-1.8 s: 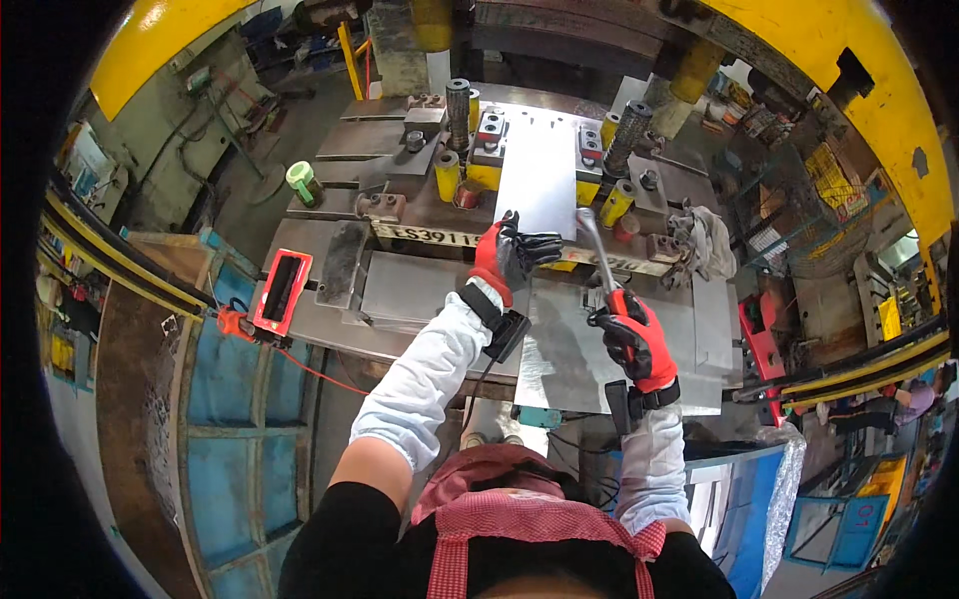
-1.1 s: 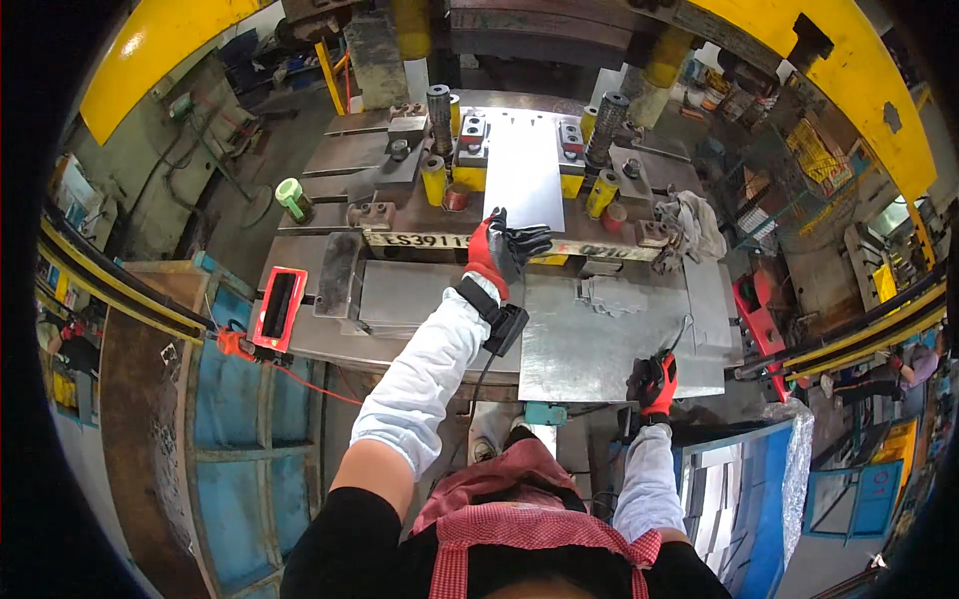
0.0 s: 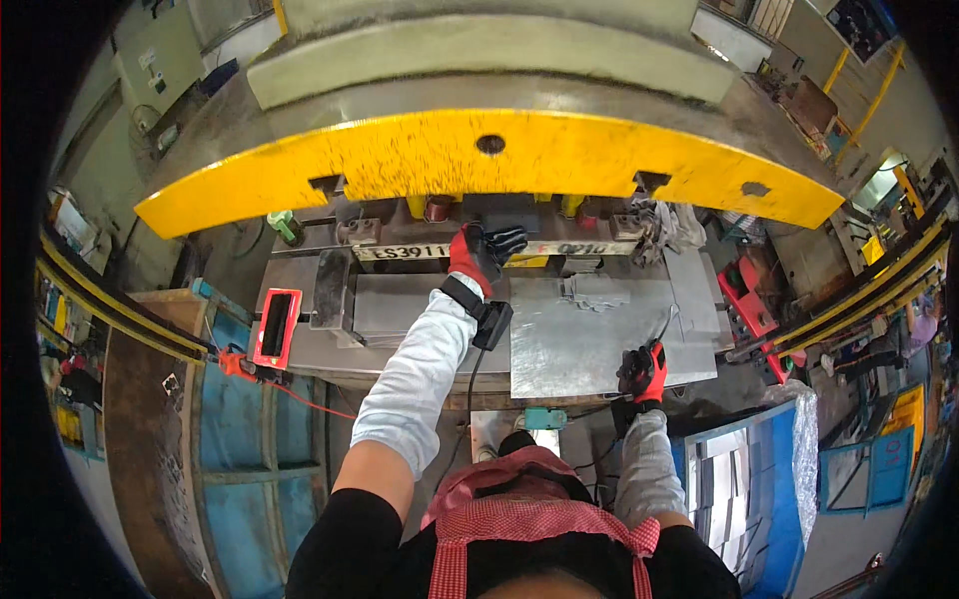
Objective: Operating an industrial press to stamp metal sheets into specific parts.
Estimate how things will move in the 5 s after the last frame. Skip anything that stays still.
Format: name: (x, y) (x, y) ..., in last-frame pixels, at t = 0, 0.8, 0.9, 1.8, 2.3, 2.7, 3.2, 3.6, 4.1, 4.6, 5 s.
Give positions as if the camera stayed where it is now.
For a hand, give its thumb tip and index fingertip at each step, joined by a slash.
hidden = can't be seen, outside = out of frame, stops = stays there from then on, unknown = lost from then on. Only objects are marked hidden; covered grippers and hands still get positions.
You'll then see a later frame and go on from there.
metal pickup tool with round tip: (662, 326) (571, 212) (531, 169) (614, 310) (659, 330) (659, 329) (660, 330) (658, 331) (659, 332) (595, 232) (539, 154)
rectangular metal sheet: (502, 213) (491, 182) (491, 181) (493, 153) (494, 164) stops
left hand: (472, 215)/(502, 218) (471, 213)/(507, 226) (477, 215)/(508, 225) (475, 188)/(495, 189) (438, 311)/(440, 311) (414, 399)/(409, 363) (412, 393)/(408, 364) (413, 395)/(407, 370) (411, 391)/(407, 368) (413, 391)/(406, 370) (461, 334)/(457, 331)
right hand: (644, 350)/(646, 353) (575, 268)/(577, 237) (548, 218)/(542, 201) (615, 344)/(614, 341) (643, 352)/(639, 359) (642, 351)/(643, 354) (644, 349)/(643, 354) (641, 353)/(642, 354) (641, 352)/(640, 356) (595, 282)/(598, 258) (555, 181)/(549, 181)

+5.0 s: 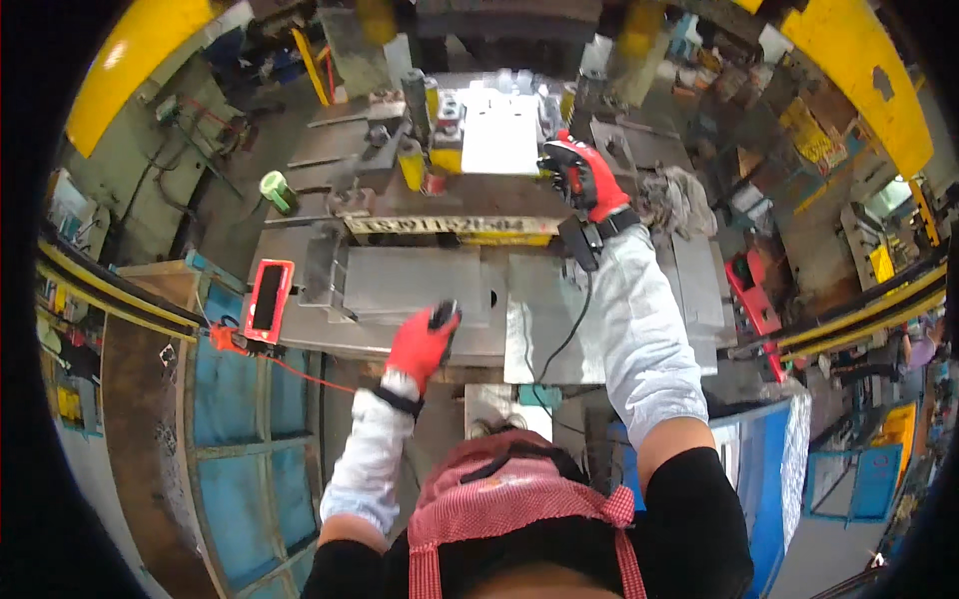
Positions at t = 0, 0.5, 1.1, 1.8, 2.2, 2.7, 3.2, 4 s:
metal pickup tool with round tip: (545, 127) (621, 306) (651, 315) (655, 324) (656, 325) (655, 323) (653, 322) (592, 213)
rectangular metal sheet: (501, 135) (500, 126) (497, 110) stops
left hand: (454, 315)/(450, 310) (487, 165)/(515, 169) (480, 134)/(499, 134) (390, 369)/(383, 337) stops
right hand: (561, 157)/(554, 157) (633, 328)/(621, 334) (641, 349)/(641, 335) (635, 350)/(636, 351) (637, 350)/(638, 347) (636, 348)/(635, 350) (631, 351)/(640, 342) (587, 271)/(598, 241)

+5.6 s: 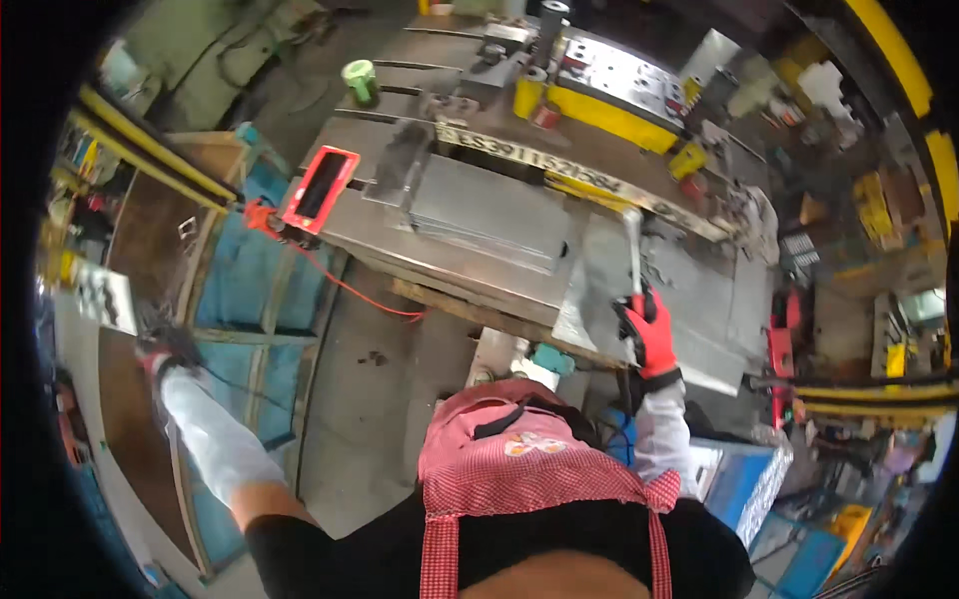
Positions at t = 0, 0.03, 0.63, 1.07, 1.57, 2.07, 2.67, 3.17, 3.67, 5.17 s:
metal pickup tool with round tip: (635, 262) (629, 261) (688, 334) (677, 370) (605, 247) (597, 220) (680, 242) (668, 205) (720, 318) (722, 341)
rectangular metal sheet: hidden hidden (502, 208) (502, 208) (502, 208) (506, 198) (648, 136) (639, 113) (635, 117) (620, 149)
left hand: (166, 318)/(169, 316) (160, 306)/(161, 310) (464, 280)/(461, 251) (660, 306)/(679, 278) (537, 317)/(538, 282) (520, 231)/(530, 239) (613, 147)/(624, 149) (600, 149)/(622, 158) (600, 141)/(623, 165) (591, 141)/(616, 159)
right hand: (631, 316)/(643, 286) (621, 313)/(631, 282) (695, 380)/(698, 364) (671, 418)/(682, 395) (621, 298)/(616, 274) (615, 274)/(613, 251) (678, 316)/(677, 277) (676, 268)/(666, 244) (690, 334)/(710, 322) (694, 348)/(701, 344)

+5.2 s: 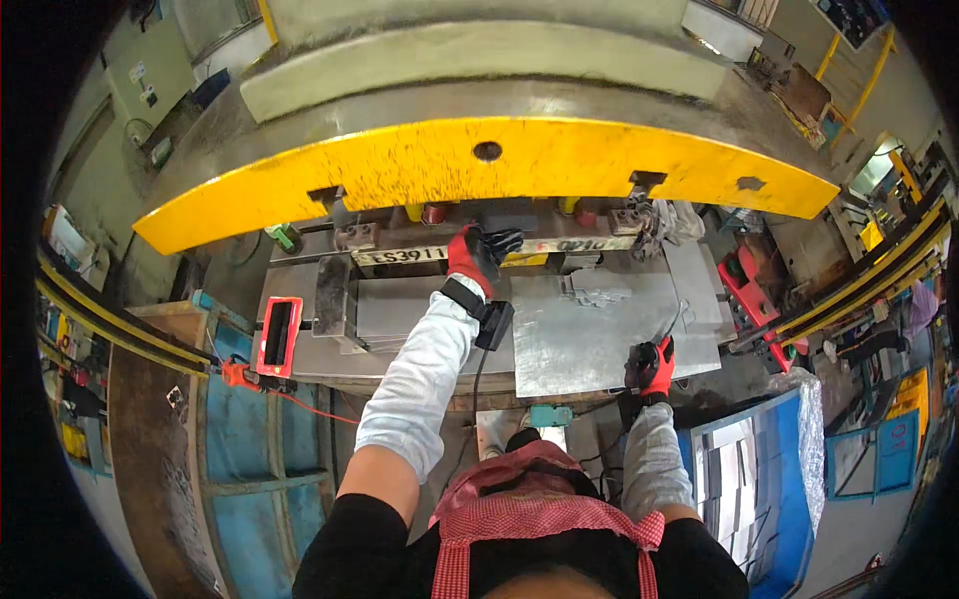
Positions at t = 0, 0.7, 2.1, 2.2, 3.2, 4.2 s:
metal pickup tool with round tip: (673, 325) (631, 272) (651, 318) (650, 316) (655, 316) (658, 318)
rectangular metal sheet: (498, 214) (493, 180) (494, 159) stops
left hand: (471, 219)/(499, 223) (475, 216)/(497, 216) (455, 209)/(482, 208) (447, 220)/(475, 220) (419, 395)/(412, 360) (418, 392)/(413, 361)
right hand: (651, 345)/(656, 337) (615, 319)/(629, 285) (639, 344)/(636, 345) (639, 343)/(637, 344) stops

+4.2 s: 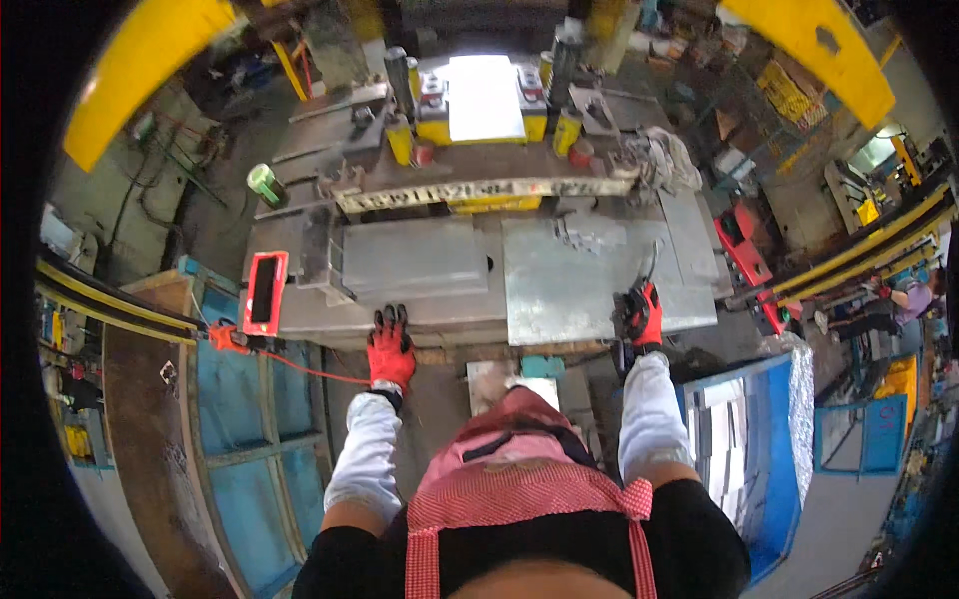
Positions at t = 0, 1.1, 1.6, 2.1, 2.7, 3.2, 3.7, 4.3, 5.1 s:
metal pickup tool with round tip: (652, 267) (635, 244) (628, 257) (640, 275) (648, 276) (647, 273) (648, 274) (649, 275) (529, 92)
rectangular metal sheet: (484, 99) (476, 105) (477, 86) (476, 80) (476, 80) (476, 80) (476, 80) (476, 80) (480, 72)
left hand: (406, 344)/(400, 312) (467, 137)/(498, 143) (466, 115)/(491, 116) (433, 185)/(452, 181) (389, 346)/(379, 311) (390, 344)/(378, 310) (391, 346)/(378, 314) (391, 343)/(379, 309) (450, 189)/(458, 195)
right hand: (636, 290)/(637, 289) (637, 289)/(639, 263) (623, 292)/(621, 284) (631, 307)/(627, 305) (633, 304)/(637, 303) (632, 302)/(636, 302) (631, 303)/(632, 302) (633, 304)/(633, 301) (533, 135)/(528, 131)

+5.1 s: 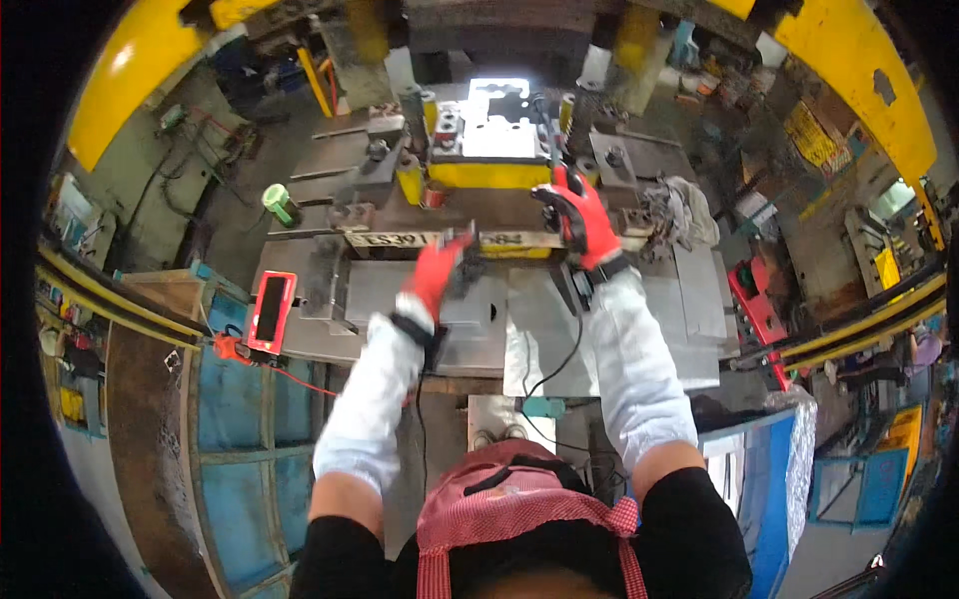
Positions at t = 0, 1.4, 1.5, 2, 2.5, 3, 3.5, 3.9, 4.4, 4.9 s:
metal pickup tool with round tip: (551, 142) (506, 282) (503, 281) (530, 344) (580, 266) (558, 256) (625, 263) (661, 325) stops
rectangular metal sheet: (499, 120) (158, 456) hidden hidden hidden hidden hidden hidden hidden hidden
rectangular metal sheet: (405, 289) (405, 289) (405, 289) (401, 325) (503, 171) (494, 169) (499, 167) stops
left hand: (462, 236)/(471, 242) (258, 370)/(274, 356) (363, 382)/(384, 366) (443, 372)/(449, 363) (480, 194)/(491, 190) (478, 210)/(506, 213) stops
right hand: (552, 188)/(547, 184) (521, 313)/(519, 300) (521, 314)/(522, 306) (576, 387)/(556, 353) (597, 333)/(586, 316) (577, 317)/(570, 285) (613, 318)/(612, 304) (637, 347)/(640, 348) stops

